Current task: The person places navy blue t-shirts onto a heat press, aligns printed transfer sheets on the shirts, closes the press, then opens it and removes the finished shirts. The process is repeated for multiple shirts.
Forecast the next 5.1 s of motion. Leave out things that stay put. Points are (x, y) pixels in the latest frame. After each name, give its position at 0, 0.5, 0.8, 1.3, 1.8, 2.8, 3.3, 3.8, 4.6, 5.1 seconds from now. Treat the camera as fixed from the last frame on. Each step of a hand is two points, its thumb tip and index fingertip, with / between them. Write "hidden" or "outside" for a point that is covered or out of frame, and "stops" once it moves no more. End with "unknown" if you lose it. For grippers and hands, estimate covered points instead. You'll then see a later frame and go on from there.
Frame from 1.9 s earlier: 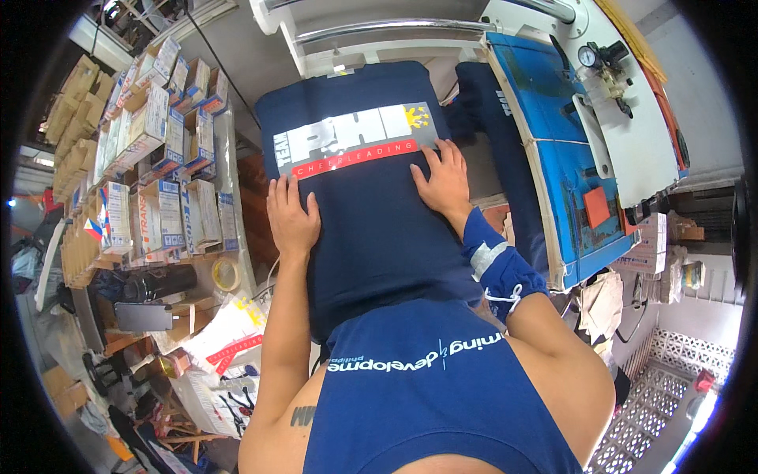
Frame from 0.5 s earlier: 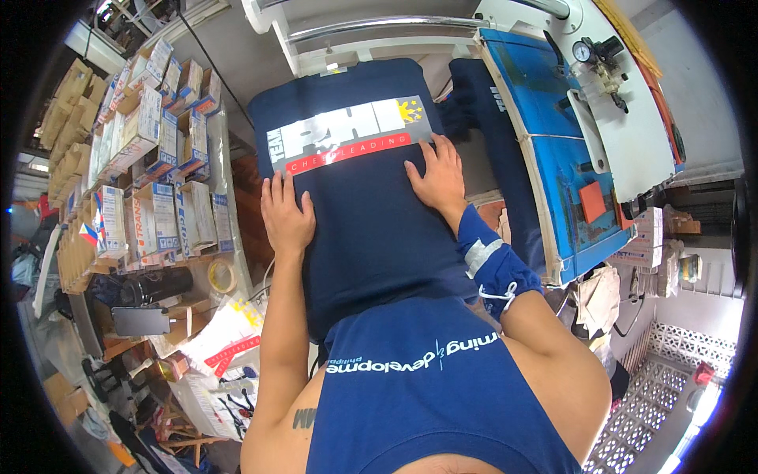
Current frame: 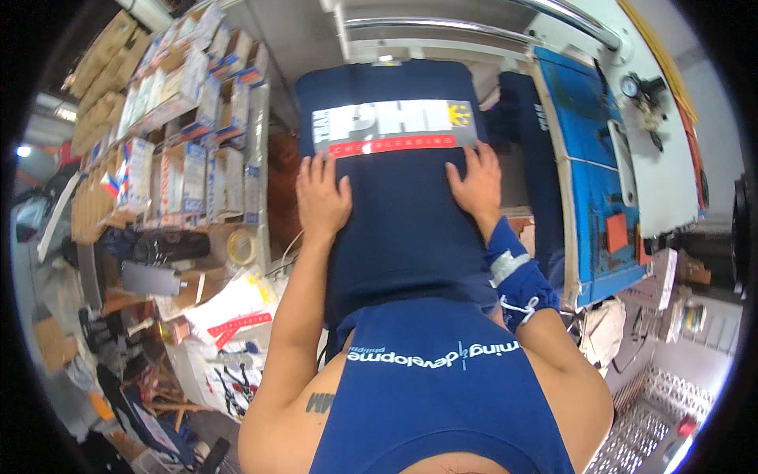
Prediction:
left hand: (343, 179)/(330, 155) (344, 180)/(329, 156) (343, 180)/(328, 156) (342, 182)/(328, 157) (335, 182)/(327, 159) (254, 141)/(264, 137) (249, 136)/(260, 127) (243, 136)/(254, 128) (339, 178)/(327, 155) (339, 179)/(328, 156)
right hand: (451, 167)/(468, 146) (451, 166)/(468, 146) (450, 167)/(467, 146) (451, 170)/(467, 148) (453, 175)/(467, 152) (521, 120)/(509, 115) (528, 121)/(518, 116) (525, 118)/(515, 112) (461, 170)/(471, 149) (461, 170)/(471, 149)

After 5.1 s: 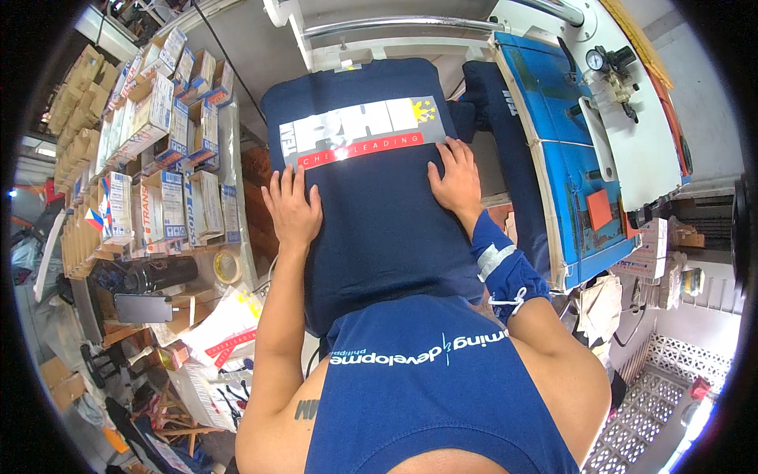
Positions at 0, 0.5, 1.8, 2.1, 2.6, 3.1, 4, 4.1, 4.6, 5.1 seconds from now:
blue and white heat press head: (585, 146) (585, 146) (585, 146) (585, 146) (585, 146) (585, 146) (569, 143) (561, 141) (466, 161) (384, 182)
right hand: (433, 166)/(441, 144) (433, 165)/(443, 140) (459, 126)/(447, 143) (475, 113)/(463, 111) (488, 107)/(479, 105) (479, 112)/(475, 114) (604, 196)/(624, 202) (596, 196)/(615, 202) (498, 246)/(586, 221) (367, 283)/(446, 244)

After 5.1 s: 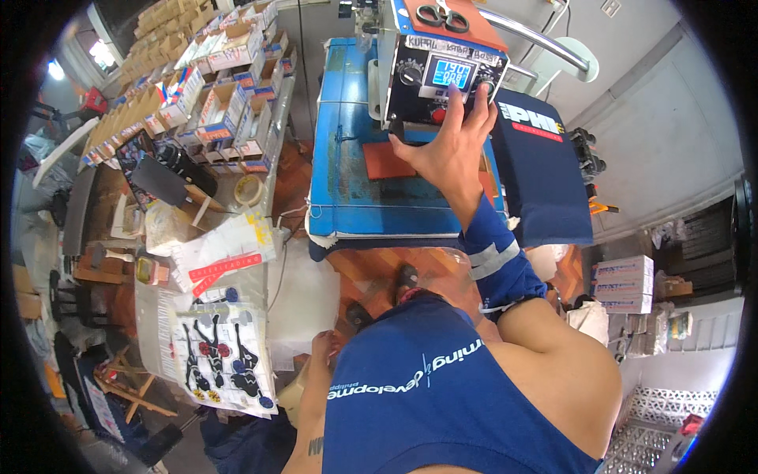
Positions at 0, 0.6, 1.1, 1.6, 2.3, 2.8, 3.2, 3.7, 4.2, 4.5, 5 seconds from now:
navy t-shirt with cheerleader print: (539, 166) (539, 166) (539, 166) (508, 257) (460, 374) (552, 288) (587, 251) (560, 149) (513, 169) (538, 169) (542, 171)
left hand: (333, 333)/(335, 333) (341, 317)/(344, 320) (476, 279)/(473, 283) (515, 244)/(512, 241) (454, 358)/(449, 339) (483, 345)/(483, 338) (532, 278)/(537, 268) (515, 49)/(500, 45) (463, 76)/(455, 75) (496, 147)/(489, 129) (471, 210)/(471, 211)
right hand: (399, 137)/(456, 87) (489, 195)/(484, 191) (548, 198)/(546, 198) (629, 305)/(617, 300) (531, 393)/(529, 369) (610, 268)/(609, 264) (640, 234)/(638, 232) (632, 121)/(632, 123) (559, 105)/(558, 107) (558, 159)/(562, 148) (582, 217)/(576, 227)

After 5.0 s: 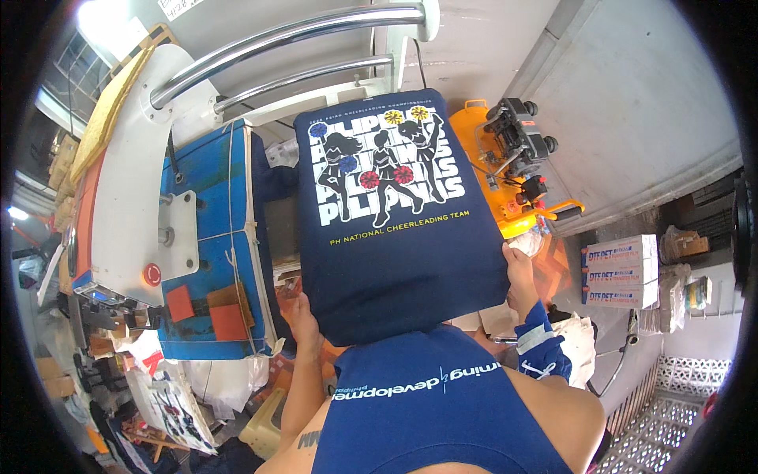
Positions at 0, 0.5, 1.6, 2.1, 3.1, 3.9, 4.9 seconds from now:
navy t-shirt with small neck logo: (272, 184) (272, 184) (272, 184) (272, 184) (272, 184) (272, 184) (223, 256)
navy t-shirt with cheerleader print: (394, 213) (395, 214) (297, 176) stops
blue and white heat press head: (184, 231) (184, 231) (184, 231) (182, 241) (249, 213) (408, 148) (367, 184)
left hand: (301, 293)/(312, 286) (314, 291)/(314, 286) (330, 345)/(330, 333) (286, 425)/(292, 425) (328, 414)/(334, 415) (253, 385)/(255, 385) (159, 219)/(177, 213)
right hand: (504, 245)/(500, 258) (500, 252)/(492, 260) (473, 246)/(474, 245) (156, 336)/(140, 330) (243, 311)/(221, 292) (505, 168)/(534, 159) (293, 271)/(297, 256)

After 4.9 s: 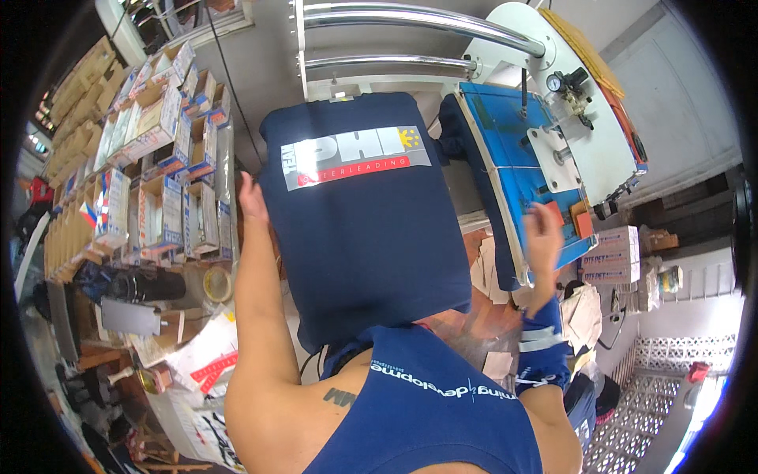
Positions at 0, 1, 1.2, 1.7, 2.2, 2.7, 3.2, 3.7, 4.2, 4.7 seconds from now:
navy t-shirt with small neck logo: (361, 219) (538, 308) (527, 344) (415, 326) (387, 328) (360, 204) (360, 216) (362, 214) (356, 211) (363, 217)
left hand: (246, 171)/(271, 167) (521, 283)/(533, 270) (483, 348)/(486, 335) (325, 364)/(315, 358) (282, 354)/(284, 348) (179, 148)/(173, 146) (252, 122)/(251, 124) (339, 128)/(330, 114) (293, 257)/(284, 245) (276, 308)/(281, 307)
right hand: (533, 218)/(535, 207) (675, 368)/(678, 359) (645, 366)/(646, 359) (525, 314)/(524, 308) (493, 313)/(492, 305) (536, 107)/(533, 100) (436, 99)/(433, 97) (368, 125)/(377, 109) (445, 220)/(450, 213) (481, 254)/(474, 257)

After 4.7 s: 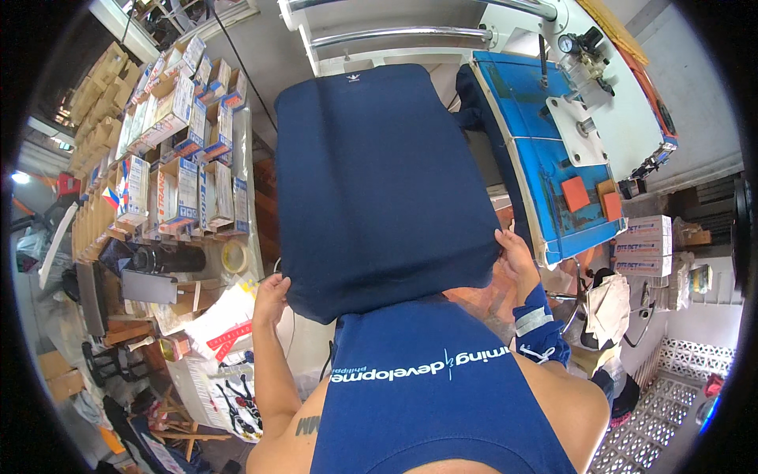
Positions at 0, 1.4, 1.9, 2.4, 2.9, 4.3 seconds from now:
navy t-shirt with small neck logo: (379, 190) (380, 199) (371, 180) (372, 175) (374, 181) (374, 174)
left hand: (288, 279)/(293, 278) (301, 275)/(308, 272) (267, 141)/(283, 143) (264, 150)/(270, 149) (263, 145)/(272, 144) (345, 96)/(342, 91)
right hand: (498, 230)/(491, 234) (483, 241)/(475, 239) (459, 104)/(441, 110) (463, 119)/(461, 110) (465, 114)/(459, 116) (364, 92)/(373, 86)

